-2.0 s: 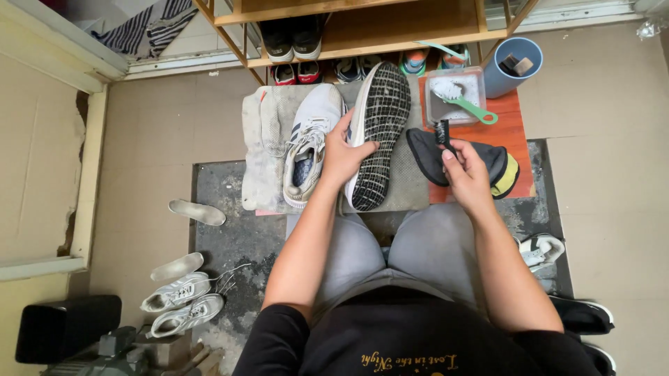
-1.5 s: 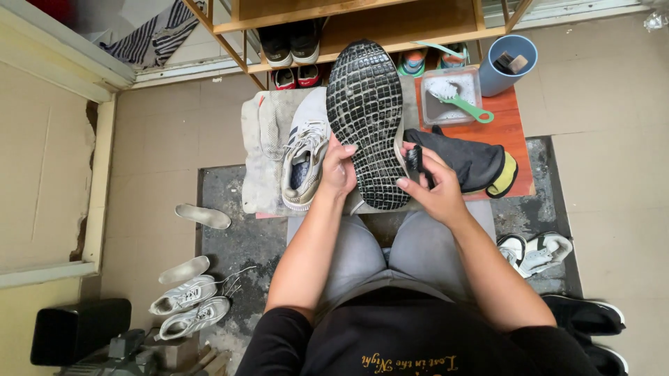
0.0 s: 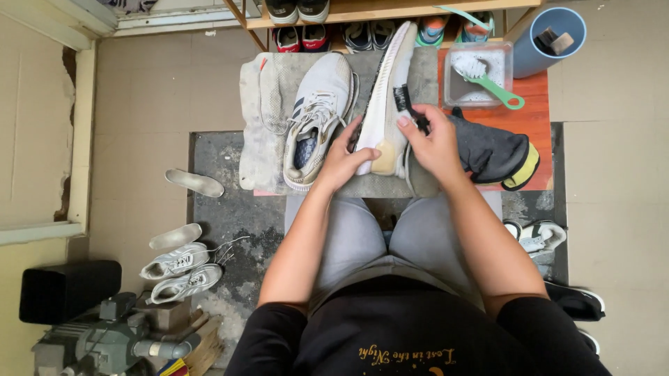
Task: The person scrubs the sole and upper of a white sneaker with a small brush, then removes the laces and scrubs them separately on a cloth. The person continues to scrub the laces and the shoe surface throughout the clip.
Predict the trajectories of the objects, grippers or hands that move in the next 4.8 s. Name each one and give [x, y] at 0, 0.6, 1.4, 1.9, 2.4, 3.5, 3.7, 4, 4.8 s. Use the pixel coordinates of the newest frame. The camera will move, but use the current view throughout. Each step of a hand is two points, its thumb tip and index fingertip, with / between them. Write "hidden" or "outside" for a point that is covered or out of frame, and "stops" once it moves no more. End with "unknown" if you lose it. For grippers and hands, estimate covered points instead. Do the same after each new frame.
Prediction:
small black brush: [412, 111] [431, 86] [403, 126] [407, 90] [385, 123] [377, 145] [392, 116] [395, 113] [419, 72]
left hand: [378, 152]/[360, 117] [367, 145]/[354, 118] [376, 152]/[357, 118] [384, 149]/[357, 119] [383, 149]/[356, 119] [381, 162]/[358, 125] [384, 164]/[359, 124] [384, 163]/[358, 123] [377, 156]/[359, 123]
right hand: [400, 120]/[411, 110] [407, 90]/[422, 91] [363, 154]/[393, 145] [374, 93]/[405, 92] [353, 131]/[382, 129] [342, 158]/[367, 142] [355, 126]/[395, 125] [362, 120]/[399, 123] [383, 84]/[418, 75]

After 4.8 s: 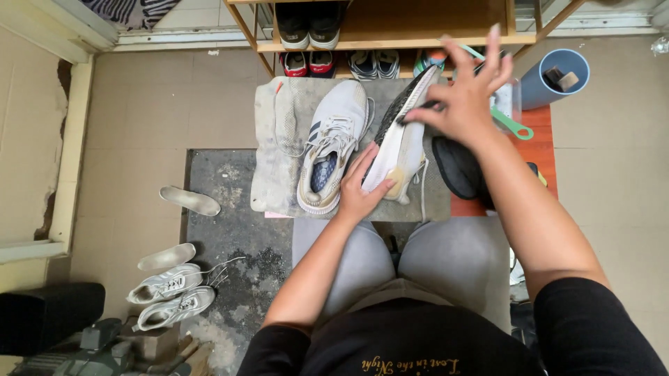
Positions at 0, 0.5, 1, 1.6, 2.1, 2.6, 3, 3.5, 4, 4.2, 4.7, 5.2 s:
small black brush: [435, 102] [438, 89] [453, 69] [449, 86] [455, 77] [468, 66] [467, 64] [457, 72] [478, 53] [437, 85] [470, 62] [410, 127]
right hand: [401, 112]/[433, 104] [402, 98]/[434, 96] [419, 73]/[450, 72] [418, 89]/[440, 98] [423, 84]/[448, 90] [433, 73]/[458, 74] [422, 91]/[450, 80] [412, 106]/[437, 94] [436, 67]/[460, 67] [404, 113]/[425, 104] [431, 69]/[454, 66] [387, 147]/[411, 134]

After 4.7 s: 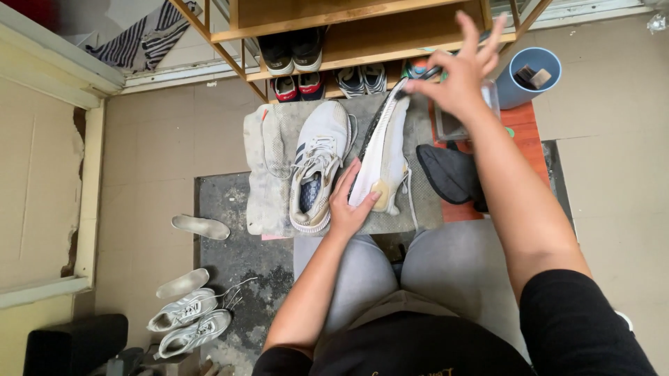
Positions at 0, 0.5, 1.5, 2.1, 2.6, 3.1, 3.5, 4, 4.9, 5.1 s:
small black brush: [439, 71] [387, 140] [391, 164] [395, 152] [401, 127] [395, 137] [392, 154] [399, 138] [406, 143] [403, 149]
left hand: [376, 191]/[358, 163] [379, 193]/[358, 163] [385, 201]/[354, 162] [383, 200]/[354, 162] [384, 197]/[355, 162] [384, 198]/[355, 162] [384, 198]/[355, 163] [384, 198]/[355, 162] [382, 216]/[353, 163] [384, 199]/[354, 162]
right hand: [402, 82]/[425, 77] [367, 162]/[389, 146] [390, 167]/[392, 158] [384, 155]/[400, 152] [376, 140]/[402, 121] [367, 153]/[394, 145] [369, 174]/[393, 168] [375, 157]/[396, 143] [381, 158]/[405, 149] [375, 163]/[402, 154]

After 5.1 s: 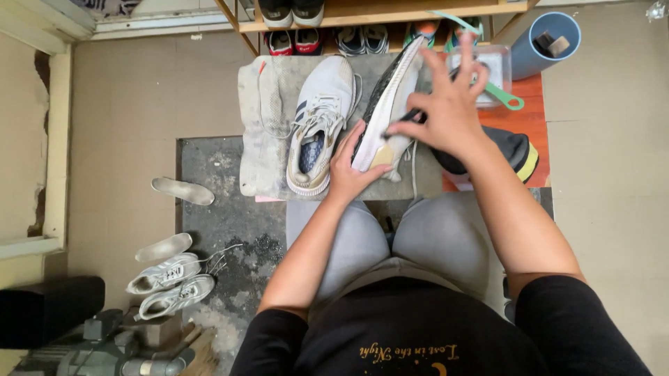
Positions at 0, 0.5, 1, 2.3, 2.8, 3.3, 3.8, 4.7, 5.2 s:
small black brush: [416, 113] [390, 144] [415, 134] [410, 140] [399, 140] [406, 138] [385, 155] [430, 121] [427, 157]
left hand: [389, 166]/[361, 125] [389, 164]/[362, 124] [390, 165]/[363, 125] [356, 150]/[365, 126] [354, 150]/[363, 126] [356, 151]/[365, 126] [356, 150]/[364, 126] [361, 150]/[366, 125] [389, 161]/[365, 123]
right hand: [386, 125]/[413, 119] [359, 185]/[407, 151] [389, 148]/[418, 133] [382, 155]/[395, 152] [369, 165]/[391, 152] [369, 160]/[401, 139] [368, 182]/[382, 155] [422, 118]/[441, 122] [426, 163]/[425, 135]

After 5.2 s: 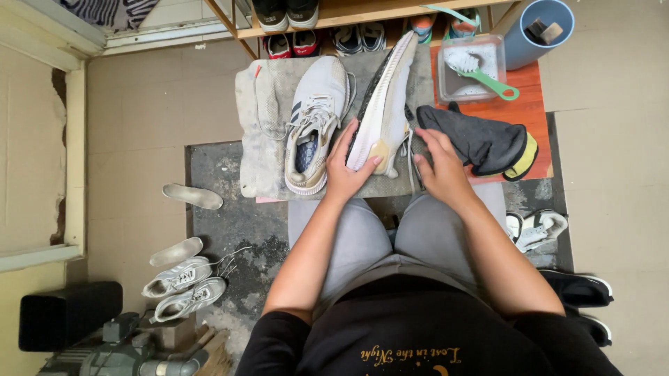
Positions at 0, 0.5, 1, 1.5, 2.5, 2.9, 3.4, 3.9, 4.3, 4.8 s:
white sneaker with navy stripes: [385, 107] [382, 105] [371, 97] [373, 97] [406, 106] [403, 103] [395, 105] [393, 106] [394, 110] [395, 119]
small black brush: [411, 151] [411, 151] [411, 151] [411, 151] [411, 151] [411, 151] [411, 151] [419, 153] [433, 152] [458, 130]
left hand: [380, 157]/[355, 122] [369, 149]/[350, 122] [354, 146]/[343, 124] [402, 163]/[348, 122] [365, 148]/[367, 126] [404, 158]/[377, 127] [390, 156]/[379, 141] [382, 158]/[370, 153] [372, 161]/[365, 163] [374, 162]/[356, 132]
right hand: [419, 158]/[416, 130] [505, 135]/[522, 122] [489, 140]/[515, 124] [505, 137]/[532, 123] [533, 131]/[530, 133] [512, 130]/[516, 128] [496, 132]/[535, 119] [416, 176]/[423, 156] [430, 173]/[432, 147] [467, 145]/[460, 139]

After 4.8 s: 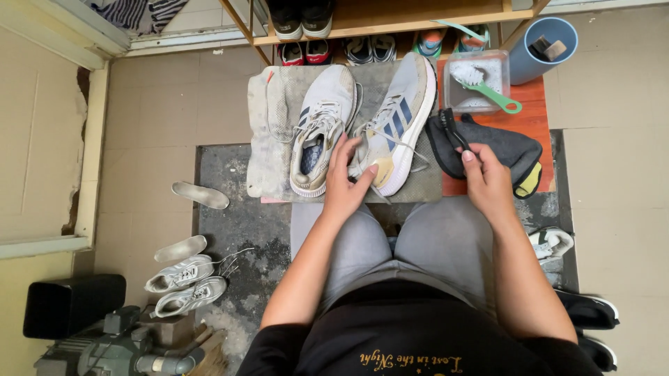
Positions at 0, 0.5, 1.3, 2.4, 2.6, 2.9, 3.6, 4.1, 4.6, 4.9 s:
white sneaker with navy stripes: [396, 125] [399, 120] [397, 117] [421, 106] [421, 106] [421, 106] [405, 128] [395, 172] [386, 174] [367, 135]
small black brush: [458, 139] [414, 171] [440, 140] [454, 159] [451, 138] [453, 124] [432, 34] [416, 95] [461, 141] [427, 181]
left hand: [375, 167]/[359, 137] [377, 164]/[378, 145] [384, 165]/[363, 129] [422, 162]/[441, 140] [422, 147]/[448, 120] [395, 113]/[396, 115] [405, 128]/[400, 137] [388, 166]/[396, 174] [398, 132]/[408, 134] [426, 76]/[418, 82]
right hand: [468, 155]/[461, 149] [406, 183]/[411, 183] [449, 154]/[448, 152] [409, 187]/[421, 147] [395, 174]/[398, 132] [413, 142]/[408, 139] [396, 59]/[403, 58] [406, 115]/[412, 102] [444, 168]/[438, 149] [414, 201]/[404, 191]

